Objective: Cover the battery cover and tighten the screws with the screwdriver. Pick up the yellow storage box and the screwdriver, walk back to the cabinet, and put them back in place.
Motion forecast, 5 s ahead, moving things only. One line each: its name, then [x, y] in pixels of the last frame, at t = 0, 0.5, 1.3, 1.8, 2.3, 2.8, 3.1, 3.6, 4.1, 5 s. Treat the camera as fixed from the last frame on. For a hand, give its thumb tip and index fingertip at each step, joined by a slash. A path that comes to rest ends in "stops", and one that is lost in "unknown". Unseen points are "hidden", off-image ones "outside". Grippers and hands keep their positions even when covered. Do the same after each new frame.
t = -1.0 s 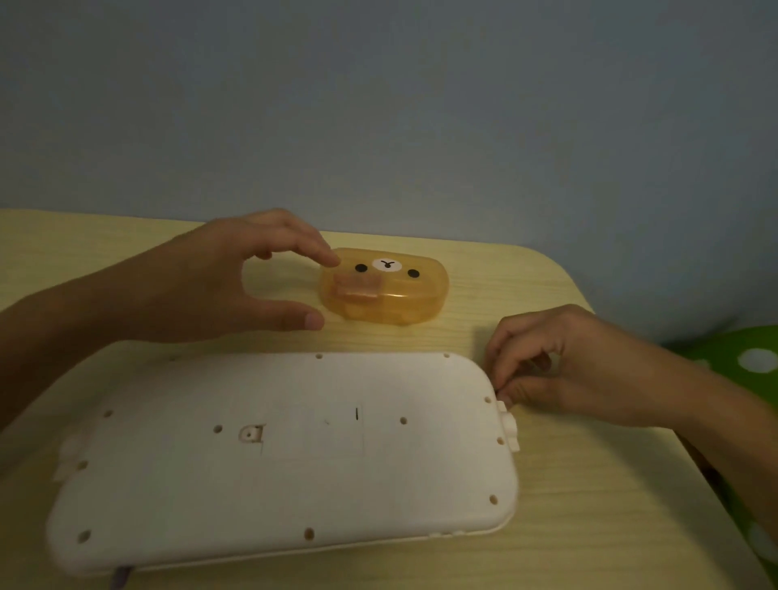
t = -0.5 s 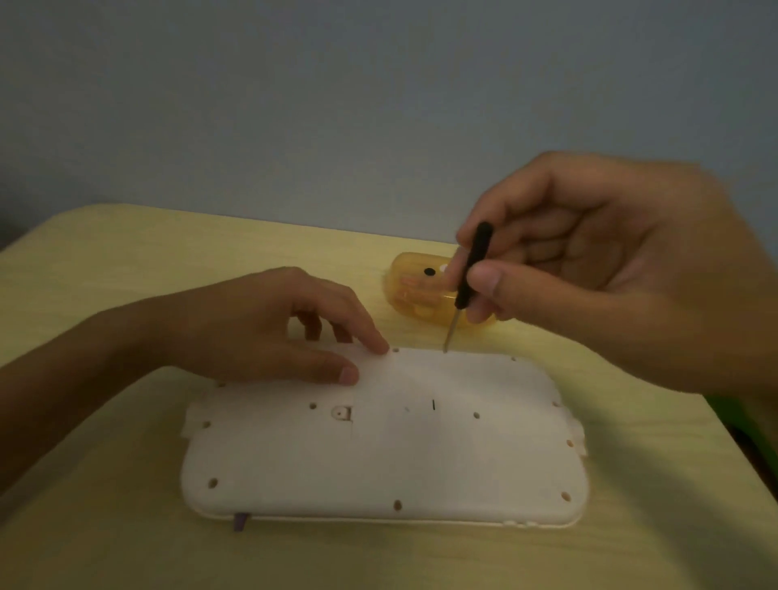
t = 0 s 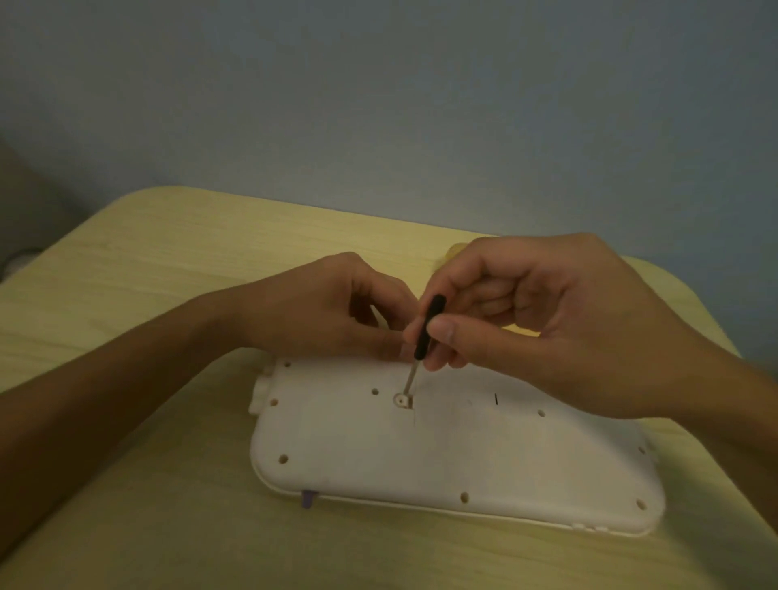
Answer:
small black-handled screwdriver: [422, 344] [425, 350] [419, 366] [423, 363] [427, 360] [427, 363] [420, 366] [436, 367] [502, 313] [644, 156]
yellow bear-face storage box: [459, 255] [459, 255] [459, 255] [459, 255] [459, 255] [459, 255] [459, 255] [459, 255] [459, 255] [552, 153]
left hand: [427, 341]/[448, 342] [432, 340]/[454, 337] [404, 345]/[429, 344] [433, 342]/[437, 340] [439, 351]/[441, 343] [427, 342]/[452, 333] [439, 333]/[435, 339] [424, 344]/[449, 339] [439, 315]/[445, 301] [492, 242]/[505, 180]
right hand: [433, 325]/[428, 316] [437, 332]/[427, 318] [384, 316]/[435, 332] unknown

